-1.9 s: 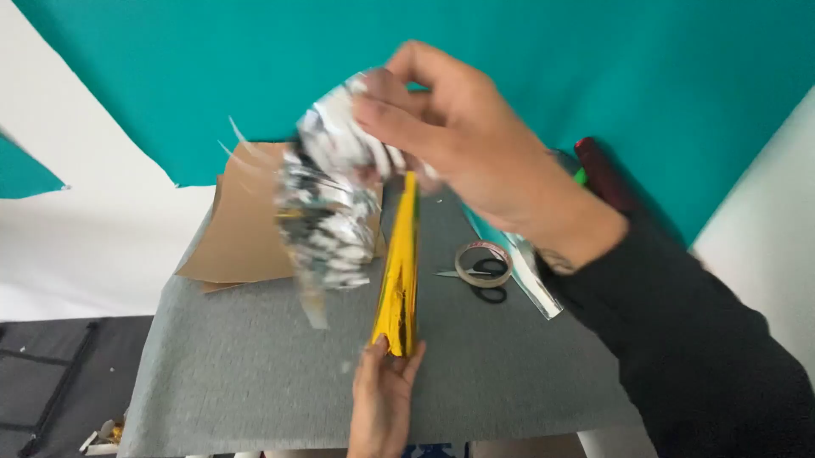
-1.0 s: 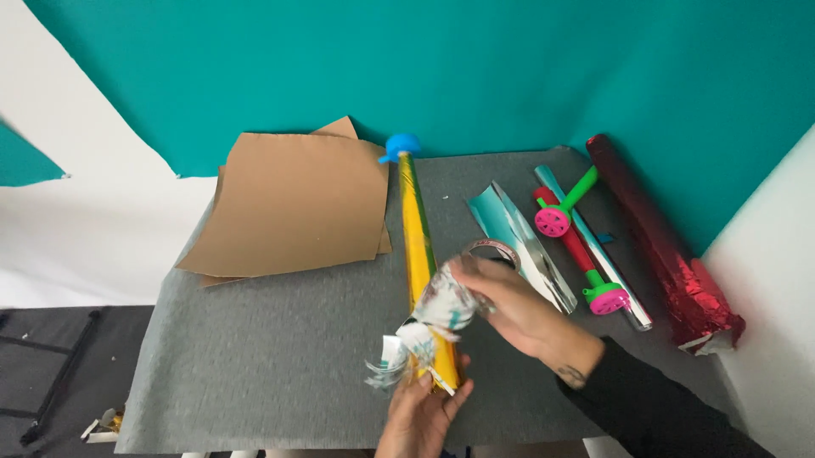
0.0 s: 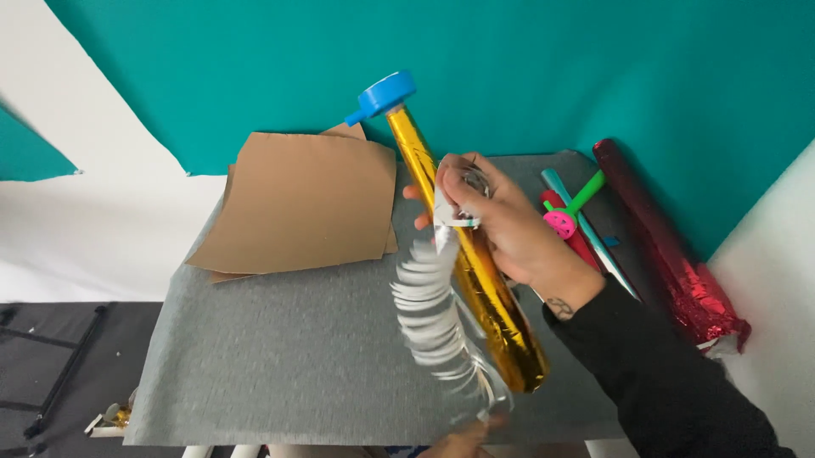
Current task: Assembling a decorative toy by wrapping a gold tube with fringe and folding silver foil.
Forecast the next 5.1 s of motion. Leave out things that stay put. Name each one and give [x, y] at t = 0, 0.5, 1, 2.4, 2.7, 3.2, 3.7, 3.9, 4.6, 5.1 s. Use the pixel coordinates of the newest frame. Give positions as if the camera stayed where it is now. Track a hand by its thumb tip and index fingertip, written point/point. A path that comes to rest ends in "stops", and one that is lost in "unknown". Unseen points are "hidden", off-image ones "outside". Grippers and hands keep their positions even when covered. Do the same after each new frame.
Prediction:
gold foil tube with blue cap: [463, 248] [512, 179] [506, 213] [504, 325] [518, 307] [519, 318] stops
silver foil fringe strip: [430, 293] [501, 227] [503, 251] [469, 315] [477, 313] [479, 329] stops
left hand: [505, 406]/[489, 434] [486, 401]/[467, 444] [443, 370]/[427, 406] [492, 417]/[440, 398] [487, 412]/[437, 398] [485, 412]/[436, 385] [488, 409]/[448, 380] [489, 406]/[448, 363] [461, 354]/[450, 345] [453, 351]/[440, 341]
right hand: [442, 178]/[443, 183] [518, 117]/[514, 116] [507, 153]/[510, 161] [446, 272]/[459, 272] [456, 281]/[465, 248] [490, 410]/[462, 408] [471, 388]/[480, 392] [496, 328]/[481, 336] [441, 422]/[442, 431] [431, 438]/[417, 436]

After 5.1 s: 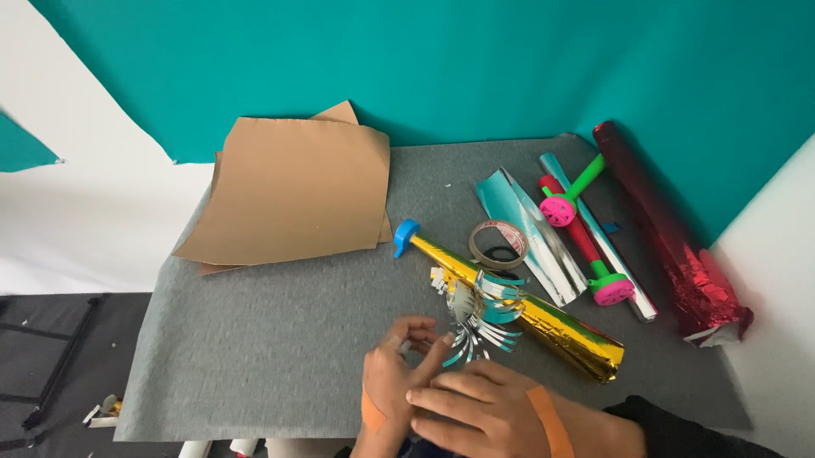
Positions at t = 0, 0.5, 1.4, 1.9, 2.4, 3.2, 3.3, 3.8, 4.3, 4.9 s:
gold foil tube with blue cap: [514, 303] [514, 303] [521, 278] [505, 202] [480, 241] [492, 243] [494, 242] [495, 240] [492, 241] [513, 253]
silver foil fringe strip: [476, 312] [476, 312] [482, 366] [447, 279] [438, 255] [426, 240] [425, 235] [413, 237] [401, 250] [422, 295]
left hand: [449, 337]/[435, 327] [410, 316]/[405, 309] [480, 282]/[445, 304] [439, 216]/[435, 219] [442, 226]/[442, 227] [446, 230]/[445, 223] [451, 229]/[443, 214] [429, 214]/[440, 223] [439, 221]/[436, 219] [429, 252]/[436, 250]
right hand: [425, 426]/[412, 424] [459, 258]/[460, 245] [475, 269]/[466, 231] [459, 212]/[455, 173] [442, 244]/[444, 195] [463, 218]/[465, 212] [457, 218]/[458, 215] [437, 226]/[429, 225] [428, 251]/[437, 242] [406, 240]/[405, 251]

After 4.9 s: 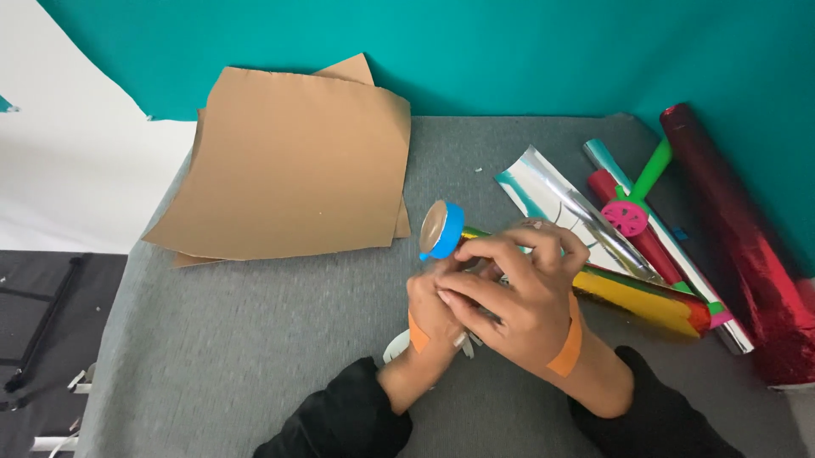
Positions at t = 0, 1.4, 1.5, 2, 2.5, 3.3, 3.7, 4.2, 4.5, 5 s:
gold foil tube with blue cap: [573, 277] [557, 270] [557, 270] [561, 270] [564, 270] [565, 268] [567, 266] stops
silver foil fringe strip: [466, 341] [465, 308] [466, 309] [466, 308] [466, 308] [464, 306] [461, 305] stops
left hand: [460, 259]/[467, 258] [479, 233]/[472, 250] [478, 235]/[472, 251] [478, 234]/[471, 250] [481, 233]/[471, 251] [461, 228]/[471, 248] [472, 228]/[475, 246] [465, 252]/[462, 240] [469, 238]/[469, 243] [462, 241]/[462, 252]
right hand: [450, 266]/[446, 279] [486, 248]/[474, 235] [484, 248]/[470, 236] [495, 238]/[479, 228] [487, 234]/[476, 223] [471, 249]/[469, 232] [474, 246]/[471, 229] [480, 244]/[476, 222] [496, 250]/[478, 229] [504, 236]/[478, 224]

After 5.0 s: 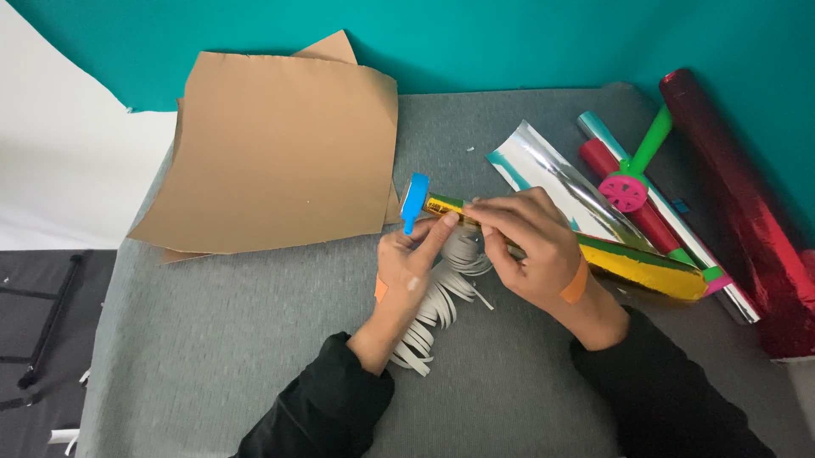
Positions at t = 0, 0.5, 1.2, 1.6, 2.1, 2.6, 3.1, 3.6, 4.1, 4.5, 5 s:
gold foil tube with blue cap: [563, 247] [560, 248] [564, 250] [546, 246] [556, 236] [551, 224] [545, 221] [527, 227] [531, 216] [507, 221] [521, 213]
silver foil fringe strip: [446, 288] [445, 291] [446, 293] [442, 287] [442, 282] [443, 278] [444, 273] [436, 270] [437, 266] [424, 258] [425, 247]
left hand: [451, 223]/[452, 234] [455, 215]/[457, 230] [468, 223]/[461, 229] [452, 214]/[446, 222] [453, 218]/[451, 211] [453, 215]/[450, 212] [447, 211]/[446, 208] [431, 207]/[429, 206] [443, 206]/[433, 200] [430, 193]/[429, 196] [430, 202]/[423, 194]
right hand: [490, 217]/[462, 206] [470, 218]/[464, 208] [463, 223]/[463, 208] [475, 232]/[476, 189] [485, 231]/[481, 194] [483, 219]/[486, 178] [489, 214]/[482, 191] [484, 224]/[465, 206] [485, 210]/[471, 206] [481, 232]/[503, 195] [492, 223]/[497, 181]

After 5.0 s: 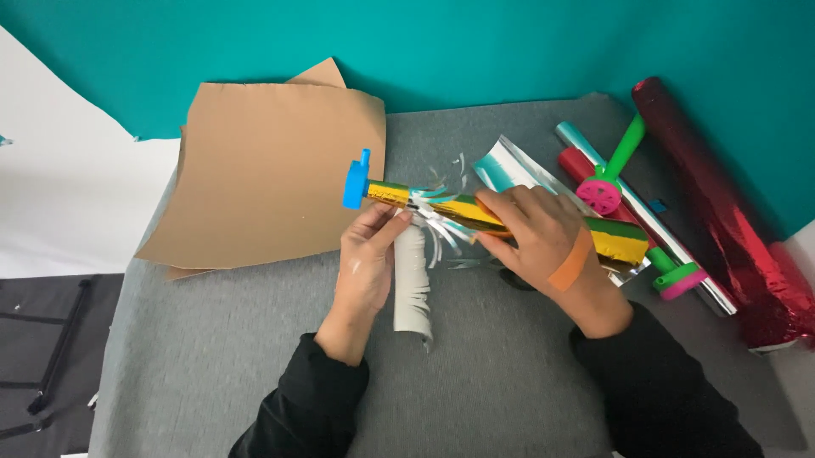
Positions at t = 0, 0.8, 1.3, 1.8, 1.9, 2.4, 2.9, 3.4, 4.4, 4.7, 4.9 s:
gold foil tube with blue cap: [502, 219] [503, 211] [488, 225] [499, 212] [501, 212] [503, 209] [503, 210] [474, 261] [478, 316] [497, 331] [497, 334]
silver foil fringe strip: [414, 254] [424, 248] [422, 244] [428, 243] [425, 240] [428, 241] [423, 230] [408, 273] [424, 264] [460, 269] [486, 255]
left hand: [416, 212]/[409, 205] [418, 213]/[408, 208] [420, 204]/[415, 196] [423, 223]/[415, 197] [418, 222]/[412, 196] [414, 219]/[413, 212] [402, 205]/[412, 197] [390, 259]/[396, 239] [433, 225]/[432, 221] [443, 230]/[447, 232] [438, 225]/[451, 235]
right hand: [476, 230]/[478, 190] [478, 211]/[485, 187] [466, 234]/[471, 200] [479, 221]/[480, 189] [477, 216]/[481, 189] [477, 206]/[486, 185] [480, 202]/[484, 184] [470, 279]/[475, 256] [473, 262]/[471, 204] [495, 251]/[469, 267] [517, 199]/[492, 253]

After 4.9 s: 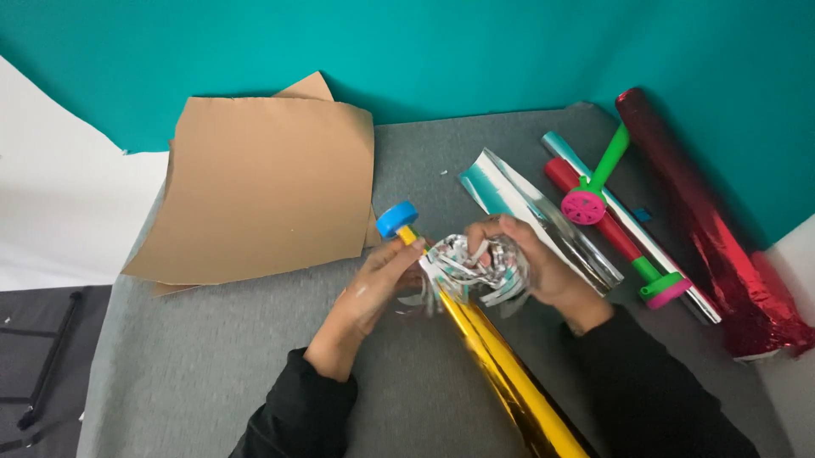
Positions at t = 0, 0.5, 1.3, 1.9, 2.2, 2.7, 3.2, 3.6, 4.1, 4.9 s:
gold foil tube with blue cap: [484, 346] [483, 346] [482, 339] [459, 339] [457, 339] [455, 339] [448, 340] [445, 341] [438, 341] [424, 344]
silver foil fringe strip: [471, 267] [464, 265] [466, 259] [456, 276] [462, 281] [455, 287] [450, 284] [446, 285] [445, 286] [441, 295]
left hand: [424, 238]/[438, 247] [423, 238]/[440, 244] [432, 257]/[436, 240] [436, 258]/[449, 237] [438, 263]/[450, 241] [435, 257]/[452, 243] [433, 262]/[435, 247] [432, 265]/[434, 246] [432, 259]/[435, 245] [442, 278]/[450, 253]
right hand: [500, 212]/[477, 265] [467, 253]/[473, 242] [476, 233]/[481, 215] [475, 227]/[449, 224] [443, 261]/[450, 251] [445, 264]/[447, 261] [444, 265]/[449, 268] [442, 265]/[443, 271] [439, 272]/[445, 271] [433, 279]/[441, 282]

